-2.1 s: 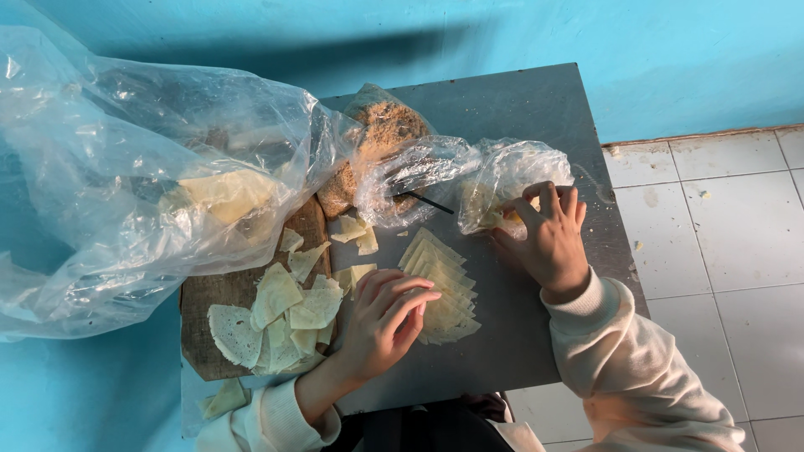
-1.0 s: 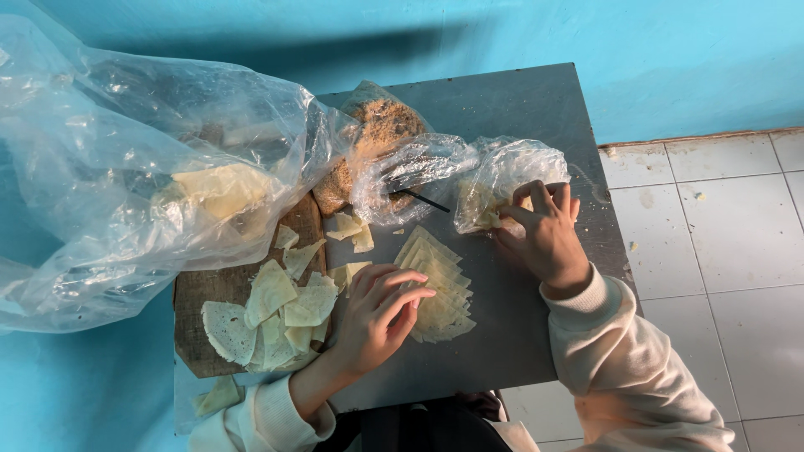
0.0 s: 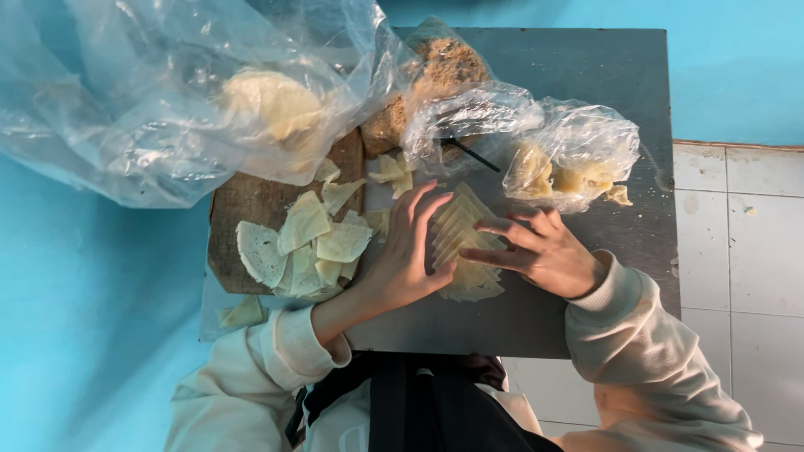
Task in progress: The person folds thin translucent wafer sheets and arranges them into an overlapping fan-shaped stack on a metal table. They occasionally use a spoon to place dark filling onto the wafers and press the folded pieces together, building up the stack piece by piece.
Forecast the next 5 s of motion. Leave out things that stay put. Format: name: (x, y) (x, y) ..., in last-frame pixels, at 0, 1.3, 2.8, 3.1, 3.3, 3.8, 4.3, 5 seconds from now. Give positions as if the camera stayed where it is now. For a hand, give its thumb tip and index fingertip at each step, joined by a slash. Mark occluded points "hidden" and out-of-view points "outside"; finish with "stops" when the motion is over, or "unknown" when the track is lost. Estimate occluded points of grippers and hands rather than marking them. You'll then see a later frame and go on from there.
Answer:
left hand: (455, 265)/(445, 195) (461, 273)/(458, 219) (458, 270)/(456, 214) stops
right hand: (505, 252)/(461, 250) (508, 249)/(469, 233) (514, 253)/(470, 238) (506, 248)/(465, 239) (502, 251)/(461, 241) (509, 239)/(468, 224) (514, 253)/(473, 238) (532, 219)/(473, 210)

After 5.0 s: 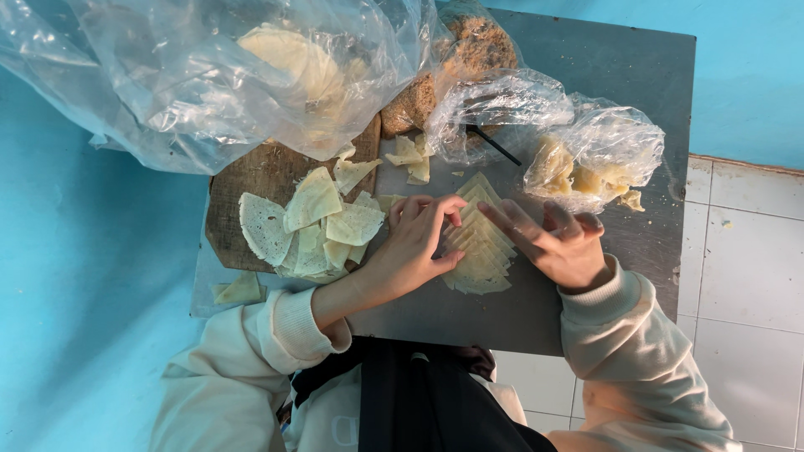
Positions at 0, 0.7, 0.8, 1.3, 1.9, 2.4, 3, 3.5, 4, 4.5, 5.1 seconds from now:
left hand: (460, 258)/(463, 206) (461, 257)/(463, 209) (463, 257)/(463, 210) (461, 257)/(462, 208) (461, 256)/(463, 208) (458, 254)/(460, 206) (456, 253)/(457, 205) (456, 252)/(460, 205) (457, 251)/(459, 204) (463, 238)/(468, 198) (455, 226)/(437, 185)
right hand: (541, 219)/(484, 205) (526, 228)/(489, 205) (518, 233)/(486, 214) (521, 254)/(480, 247) (540, 217)/(505, 214) (566, 215)/(579, 176) (578, 198)/(577, 180) (566, 209)/(588, 183) (525, 226)/(503, 198) (517, 229)/(508, 192) (519, 231)/(510, 198)

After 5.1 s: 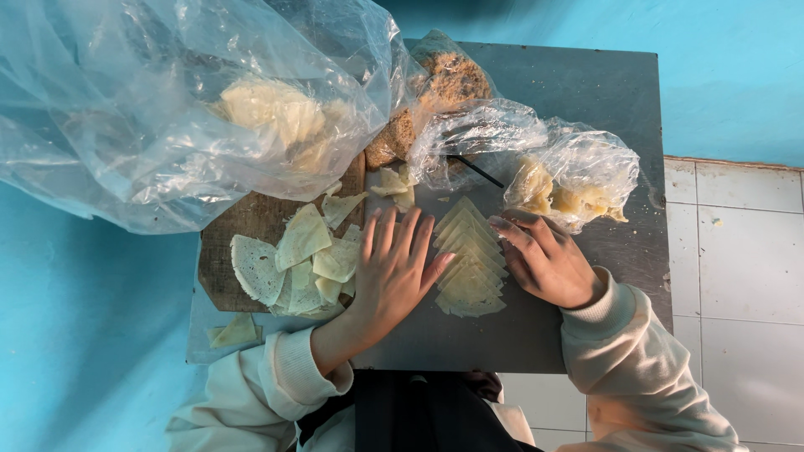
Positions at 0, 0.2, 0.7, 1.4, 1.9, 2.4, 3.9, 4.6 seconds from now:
left hand: (449, 253)/(427, 214) (453, 258)/(436, 219) (458, 263)/(442, 230) (457, 254)/(444, 211) (441, 249)/(430, 209) (427, 253)/(440, 234) stops
right hand: (512, 252)/(499, 222) (506, 248)/(502, 218) (503, 244)/(493, 211) (500, 247)/(489, 215) (495, 248)/(476, 215) (481, 245)/(462, 218) (471, 254)/(459, 216) (475, 238)/(474, 189)

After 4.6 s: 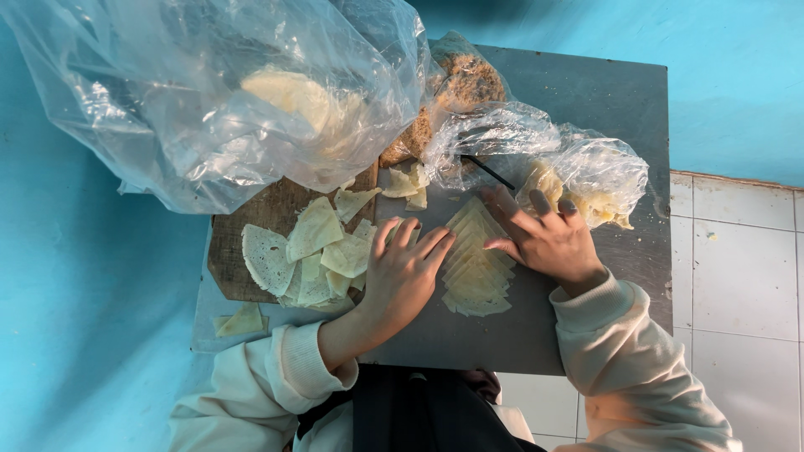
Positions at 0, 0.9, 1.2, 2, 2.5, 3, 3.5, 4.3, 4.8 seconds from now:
left hand: (432, 252)/(449, 233) (436, 260)/(452, 245) stops
right hand: (483, 240)/(486, 191) (555, 244)/(473, 231) (532, 234)/(473, 224) (531, 234)/(474, 230) (588, 228)/(589, 200) (565, 229)/(570, 216) (566, 226)/(578, 213) (521, 220)/(475, 199) (518, 222)/(489, 189)

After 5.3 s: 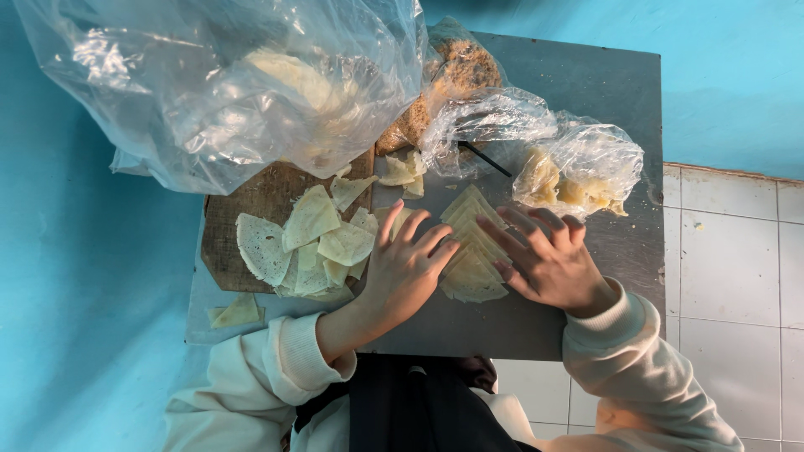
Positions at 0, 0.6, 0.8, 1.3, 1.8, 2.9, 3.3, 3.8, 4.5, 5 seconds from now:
left hand: (440, 252)/(452, 243) (444, 246)/(456, 229) (440, 245)/(454, 230) (471, 229)/(490, 197) (532, 155)/(521, 148) (537, 173)/(565, 149) (531, 173)/(567, 146) (525, 171)/(565, 145) (537, 182)/(568, 149) (441, 226)/(447, 208)
right hand: (495, 257)/(480, 219) (556, 246)/(573, 209) (627, 228)/(644, 194) (618, 179)/(584, 166) (600, 189)/(561, 160) (561, 190)/(561, 167) (559, 205)/(563, 167) (570, 211)/(567, 167) (588, 189)/(585, 168) (507, 180)/(499, 148)

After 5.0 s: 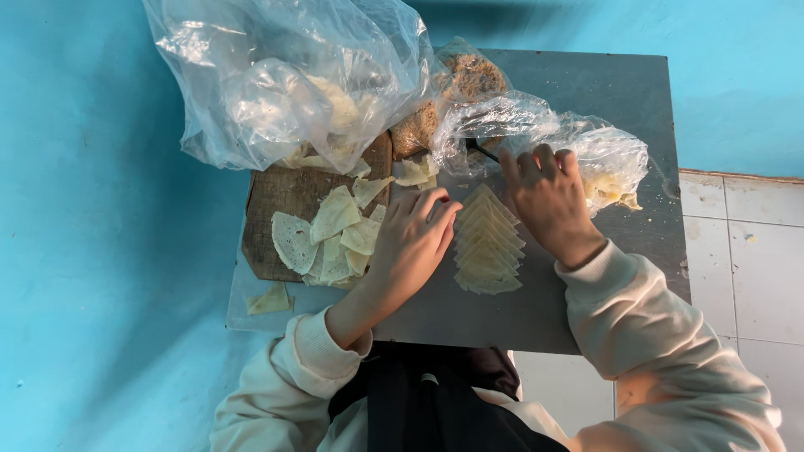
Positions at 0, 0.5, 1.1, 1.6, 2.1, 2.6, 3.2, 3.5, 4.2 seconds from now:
small black spoon: (487, 154) (495, 134) (483, 148) (506, 146) (531, 254) (522, 276) (516, 282) (515, 282) (507, 290)
left hand: (452, 219)/(457, 202) (452, 225)/(460, 205) (449, 225)/(458, 208) (452, 234)/(459, 214) (458, 248)/(466, 234) (462, 284)/(452, 278) (464, 283)/(458, 273) (472, 280)/(464, 265) (475, 285)/(466, 274)
right hand: (517, 178)/(507, 148) (506, 144)/(506, 135) (488, 155)/(488, 140) (537, 157)/(530, 147) (574, 265)/(563, 254) (560, 298)/(555, 287) (552, 309)/(551, 299) (550, 310)/(549, 301) (541, 323)/(534, 308)

